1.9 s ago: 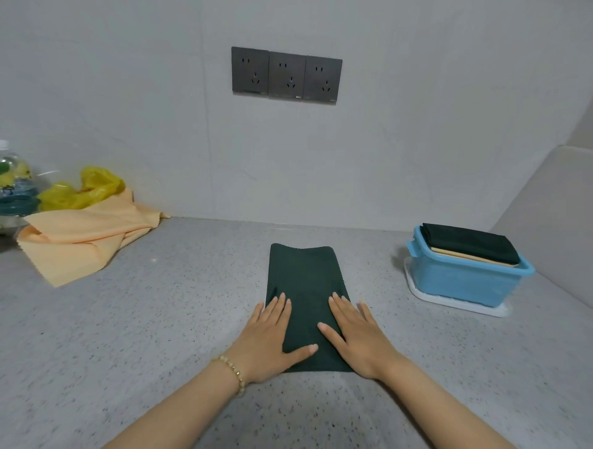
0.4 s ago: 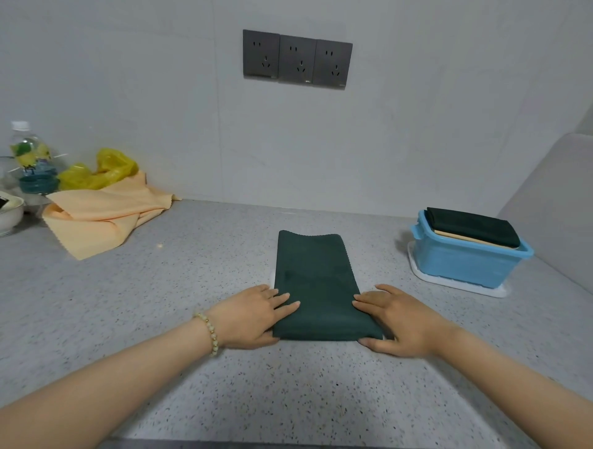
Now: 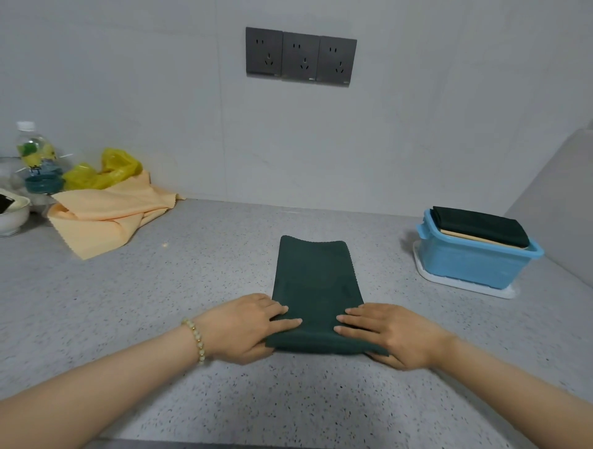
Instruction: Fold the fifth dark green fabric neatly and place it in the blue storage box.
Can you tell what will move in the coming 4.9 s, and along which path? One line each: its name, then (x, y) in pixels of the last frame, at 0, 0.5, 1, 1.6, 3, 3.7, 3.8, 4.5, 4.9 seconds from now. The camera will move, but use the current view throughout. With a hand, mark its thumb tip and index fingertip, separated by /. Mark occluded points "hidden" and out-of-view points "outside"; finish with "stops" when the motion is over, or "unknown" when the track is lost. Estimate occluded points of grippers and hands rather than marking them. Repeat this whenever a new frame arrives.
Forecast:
dark green fabric: (317, 292) (321, 295) (321, 276) (315, 277) (319, 311) (323, 302) (323, 295) (322, 288) (307, 291)
left hand: (284, 341)/(306, 309) (273, 320)/(306, 288) (298, 267)/(279, 291) (287, 280)/(278, 294) (318, 328)/(321, 296) (286, 338)/(294, 303) (288, 317)/(287, 306) (286, 285)/(273, 285) (298, 277)/(299, 262)
right hand: (362, 348)/(340, 328) (357, 332)/(334, 304) (335, 281)/(336, 282) (347, 273)/(358, 283) (339, 314)/(326, 297) (366, 321)/(358, 312) (363, 313)/(363, 314) (354, 284)/(358, 270) (312, 281)/(308, 267)

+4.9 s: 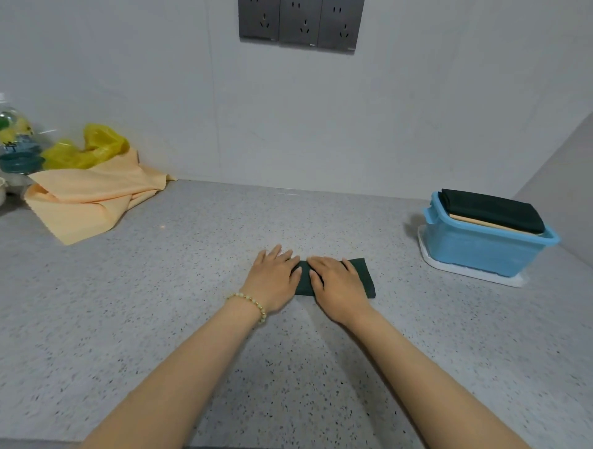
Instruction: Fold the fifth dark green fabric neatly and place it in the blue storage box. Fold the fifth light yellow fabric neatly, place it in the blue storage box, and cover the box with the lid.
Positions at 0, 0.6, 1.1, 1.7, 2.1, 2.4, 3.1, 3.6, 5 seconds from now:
dark green fabric: (306, 279) (327, 276) (347, 272) (405, 246) (532, 174) (533, 180) (514, 200) (511, 206) (492, 194)
left hand: (296, 265)/(298, 249) (308, 277)/(297, 248) (308, 265)/(303, 273) (382, 217)/(392, 239) (449, 174)/(447, 170) (462, 183)/(438, 174) (456, 200)/(436, 197) (454, 208)/(435, 199) (166, 228)/(149, 222)
right hand: (312, 269)/(308, 254) (340, 273)/(339, 252) (376, 276)/(375, 279) (370, 255)/(361, 250) (519, 212)/(530, 208) (539, 194)/(546, 187) (519, 208)/(517, 201) (499, 221)/(507, 210) (230, 236)/(230, 229)

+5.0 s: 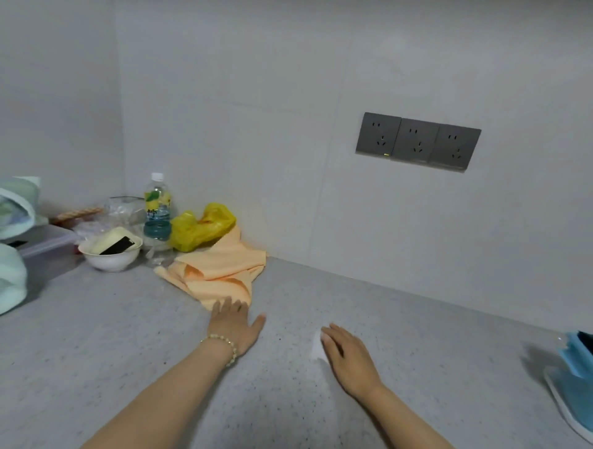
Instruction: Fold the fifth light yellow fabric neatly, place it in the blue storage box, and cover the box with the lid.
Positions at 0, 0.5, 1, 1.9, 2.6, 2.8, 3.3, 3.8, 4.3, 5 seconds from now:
light yellow fabric: (218, 269) (370, 382) (430, 422) (486, 446) (472, 328) (398, 319) (387, 350) (384, 345) (420, 353) (396, 355)
left hand: (263, 312)/(244, 300) (479, 410)/(445, 415) (401, 389)/(386, 397) (417, 278)/(418, 306) (384, 270)/(386, 264) (350, 246)/(341, 238) (382, 368)/(361, 336) (424, 415)/(418, 390) (444, 338)/(425, 337) (410, 312)/(398, 317)
right hand: (325, 335)/(321, 324) (449, 353)/(441, 341) (438, 408)/(426, 400) (416, 331)/(405, 316) (532, 169)/(521, 180) (497, 243)/(504, 253) (438, 341)/(441, 326) (460, 411)/(449, 363) (414, 400)/(430, 337) (476, 364)/(471, 359)

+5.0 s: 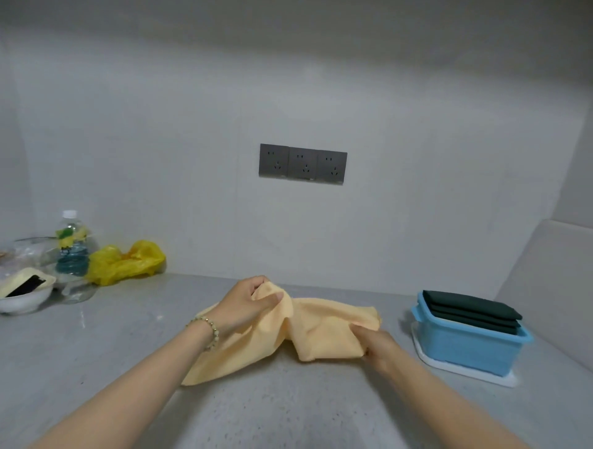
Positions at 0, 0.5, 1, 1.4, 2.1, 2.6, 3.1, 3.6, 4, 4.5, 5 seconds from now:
light yellow fabric: (283, 329) (298, 390) (293, 371) (288, 372) (302, 392) (305, 379) (302, 379) (298, 376) (298, 373) (298, 379) (304, 383)
left hand: (283, 292)/(275, 297) (292, 358)/(277, 345) (297, 368)/(283, 343) outside/(294, 410) (240, 444)/(216, 439) (257, 373)/(252, 365) (247, 362)/(249, 363) (273, 379)/(277, 360) (282, 395)/(278, 366) (237, 379)/(227, 354) (261, 329)/(254, 312)
right hand: (348, 326)/(350, 325) (358, 352)/(360, 333) (328, 368)/(332, 347) outside/(307, 410) outside (358, 381)/(372, 383) (358, 368)/(358, 373) (320, 373)/(316, 361) (301, 394)/(299, 369) (400, 398)/(405, 376) (352, 347)/(359, 325)

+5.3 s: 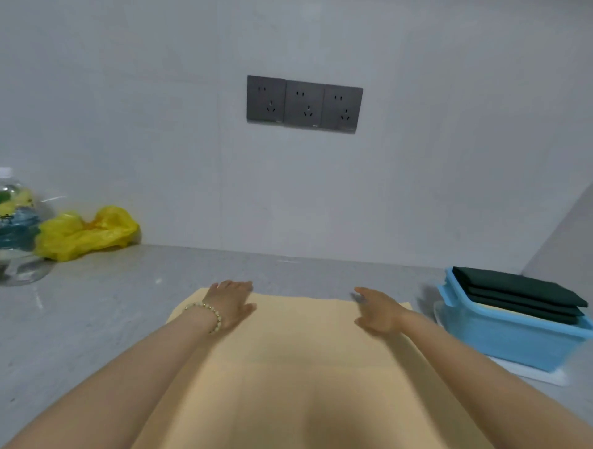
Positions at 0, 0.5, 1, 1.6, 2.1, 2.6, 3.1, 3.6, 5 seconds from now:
light yellow fabric: (301, 368) (297, 374) (313, 419) (310, 430) (310, 421) (304, 424) (306, 423) (286, 398) (343, 364)
left hand: (253, 302)/(250, 283) (243, 287)/(235, 287) (192, 445)/(225, 417) outside/(233, 439) (290, 380)/(295, 351) (277, 393)/(278, 356) (247, 394)/(249, 353) (275, 377)/(284, 354) (298, 401)/(284, 430)
right hand: (352, 317)/(356, 287) (366, 308)/(371, 306) outside/(413, 418) outside (330, 377)/(327, 349) (323, 414)/(328, 373) (414, 414)/(419, 377) outside/(295, 443) (391, 413)/outside

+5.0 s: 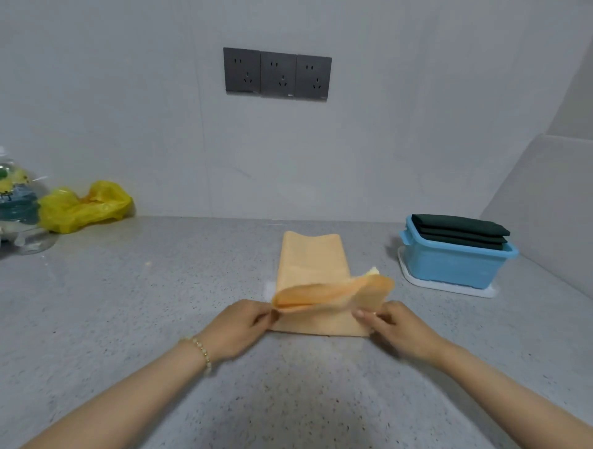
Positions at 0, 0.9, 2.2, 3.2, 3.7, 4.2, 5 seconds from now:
light yellow fabric: (320, 287) (313, 276) (312, 297) (314, 287) (311, 285) (311, 288) (308, 301)
left hand: (284, 309)/(276, 332) (310, 278)/(306, 255) (276, 340)/(298, 304) (283, 293)/(276, 306) (277, 289)/(271, 304) (280, 295)/(271, 303) (297, 282)/(287, 261)
right hand: (354, 311)/(374, 334) (328, 281)/(327, 269) (360, 346)/(339, 312) (342, 299)/(338, 302) (343, 284)/(349, 294) (344, 286)/(356, 285) (307, 285)/(311, 266)

